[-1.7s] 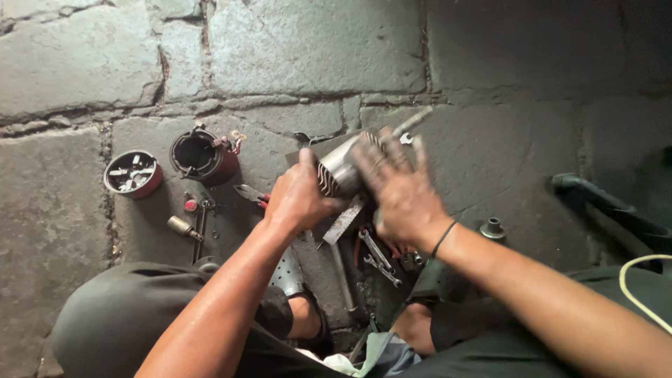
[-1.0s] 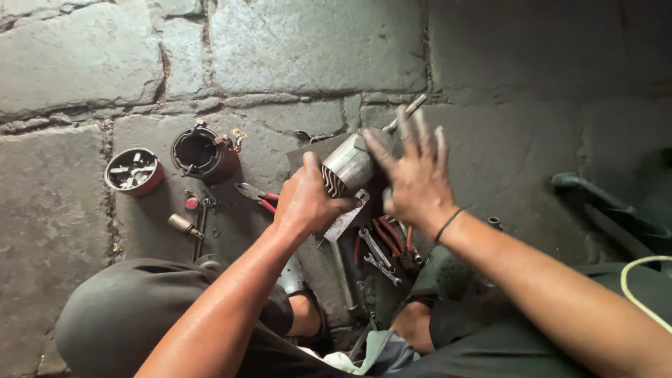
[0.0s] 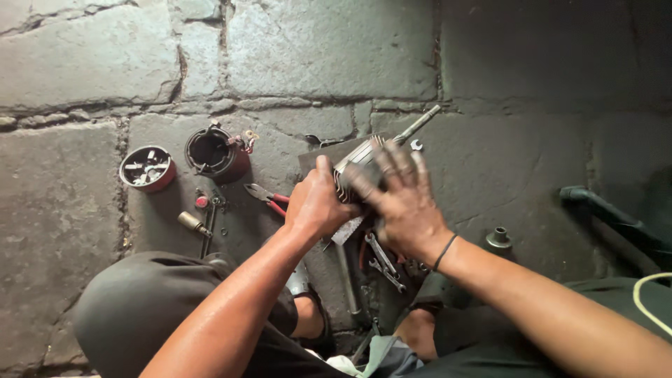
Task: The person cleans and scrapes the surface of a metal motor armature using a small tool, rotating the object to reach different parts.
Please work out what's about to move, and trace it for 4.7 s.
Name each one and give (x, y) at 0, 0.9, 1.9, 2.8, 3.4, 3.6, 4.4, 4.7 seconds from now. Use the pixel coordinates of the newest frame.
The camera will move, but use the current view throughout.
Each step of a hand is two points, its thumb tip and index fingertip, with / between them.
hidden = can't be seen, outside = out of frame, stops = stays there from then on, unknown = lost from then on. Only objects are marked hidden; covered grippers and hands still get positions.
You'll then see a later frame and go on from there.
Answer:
small dark piece of sandpaper: (368, 176) (362, 184) (360, 181) (360, 176) (359, 174) (383, 151) (383, 156) (387, 150)
right hand: (389, 211)/(345, 169) (388, 220)/(345, 177) (387, 210)/(342, 175) (379, 218)/(341, 170) (378, 213)/(337, 169) (398, 193)/(367, 140) (399, 189)/(364, 145) (405, 189)/(369, 140)

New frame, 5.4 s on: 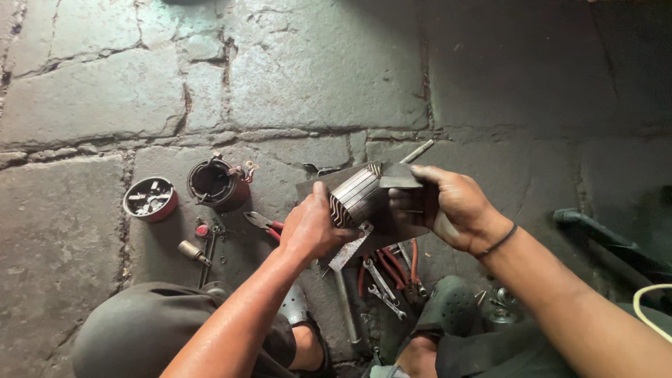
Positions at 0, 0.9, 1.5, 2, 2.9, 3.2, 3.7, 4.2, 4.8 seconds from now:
small dark piece of sandpaper: (400, 176) (394, 194) (407, 196) (388, 175) (392, 174) (382, 187) (390, 173) (380, 185) (381, 184)
left hand: (359, 236)/(322, 196) (365, 237)/(325, 205) (366, 235)/(323, 203) (370, 229)/(325, 205) (370, 229)/(325, 205) (370, 231)/(325, 205) (364, 231)/(325, 204) stops
right hand: (419, 169)/(395, 179) (398, 185)/(393, 179) (401, 182)/(405, 176) (390, 180)/(382, 172) (389, 167)/(392, 171) (371, 188)/(380, 185) (378, 171)/(388, 171) (369, 188)/(378, 184) (371, 185)/(381, 182)

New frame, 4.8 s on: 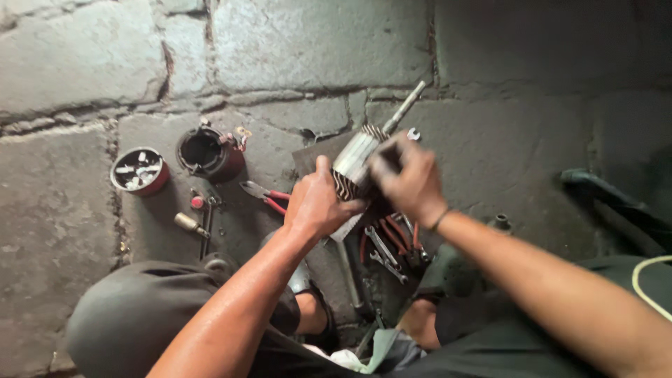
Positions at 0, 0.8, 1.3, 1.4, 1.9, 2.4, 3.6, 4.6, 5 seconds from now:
small dark piece of sandpaper: (384, 158) (377, 169) (400, 134) (387, 154) (383, 156) (386, 153) (373, 166) (379, 160) (398, 141)
right hand: (374, 159)/(384, 155) (364, 174)/(375, 165) (385, 135)/(397, 131) (374, 156)/(385, 149) (369, 161)/(379, 153) (370, 156)/(379, 151) (361, 170)/(367, 158) (366, 164)/(371, 157) (383, 141)/(389, 136)

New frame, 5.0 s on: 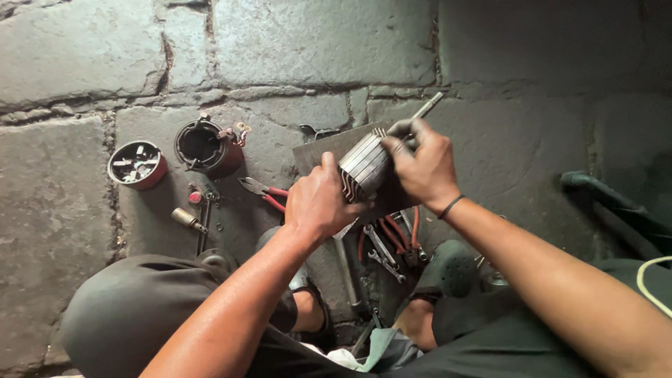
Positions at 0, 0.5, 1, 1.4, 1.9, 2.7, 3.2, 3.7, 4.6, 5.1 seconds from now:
small dark piece of sandpaper: (401, 138) (373, 170) (401, 143) (385, 160) (401, 152) (409, 145) (382, 176) (425, 142) (412, 154) (405, 161)
left hand: (368, 206)/(329, 171) (363, 205)/(327, 169) (368, 206)/(327, 169) (366, 212)/(331, 170) (378, 213)/(332, 183) (378, 215)/(337, 178) (371, 216)/(339, 178) (375, 212)/(328, 179) (373, 203)/(326, 175) (373, 202)/(327, 178)
right hand: (386, 137)/(392, 132) (363, 171)/(369, 160) (386, 140)/(394, 136) (372, 164)/(378, 153) (385, 152)/(392, 146) (396, 147)/(402, 144) (368, 176)/(378, 169) (415, 140)/(417, 109) (406, 196)/(382, 138) (401, 162)/(398, 156)

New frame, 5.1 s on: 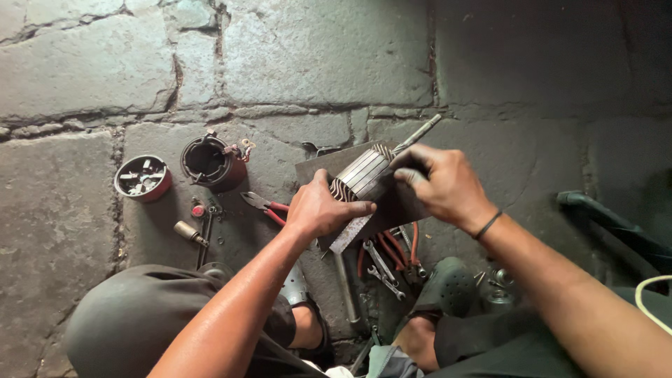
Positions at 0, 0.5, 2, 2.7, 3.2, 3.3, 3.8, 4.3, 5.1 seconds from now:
small dark piece of sandpaper: (401, 171) (402, 159) (386, 174) (389, 172) (380, 181) (362, 191) (375, 178) (390, 171) (372, 181)
right hand: (397, 172)/(395, 166) (400, 162)/(398, 150) (388, 180)/(382, 162) (391, 176)/(382, 157) (385, 181)/(374, 164) (372, 194)/(360, 180) (385, 182)/(372, 165) (393, 174)/(384, 157) (375, 184)/(367, 170)

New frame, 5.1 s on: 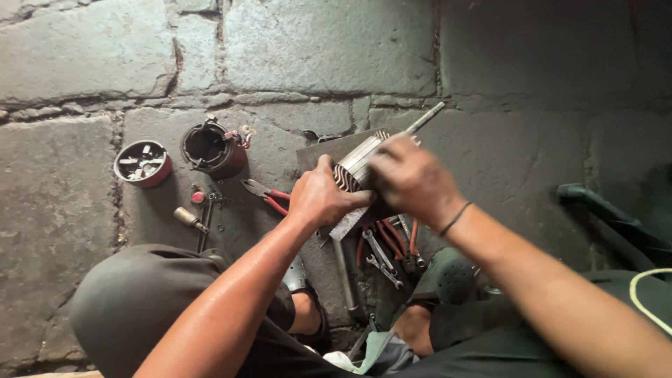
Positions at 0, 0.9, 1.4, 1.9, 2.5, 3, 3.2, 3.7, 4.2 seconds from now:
small dark piece of sandpaper: (375, 172) (370, 177) (394, 153) hidden hidden (415, 162) (408, 158) (403, 159) (399, 158)
right hand: (378, 175)/(370, 160) (377, 180)/(367, 164) (401, 157)/(390, 139) (413, 226)/(394, 212) (416, 198)/(389, 147) (411, 169)/(406, 158) (406, 161)/(405, 150) (402, 161)/(399, 147) (402, 163)/(394, 148)

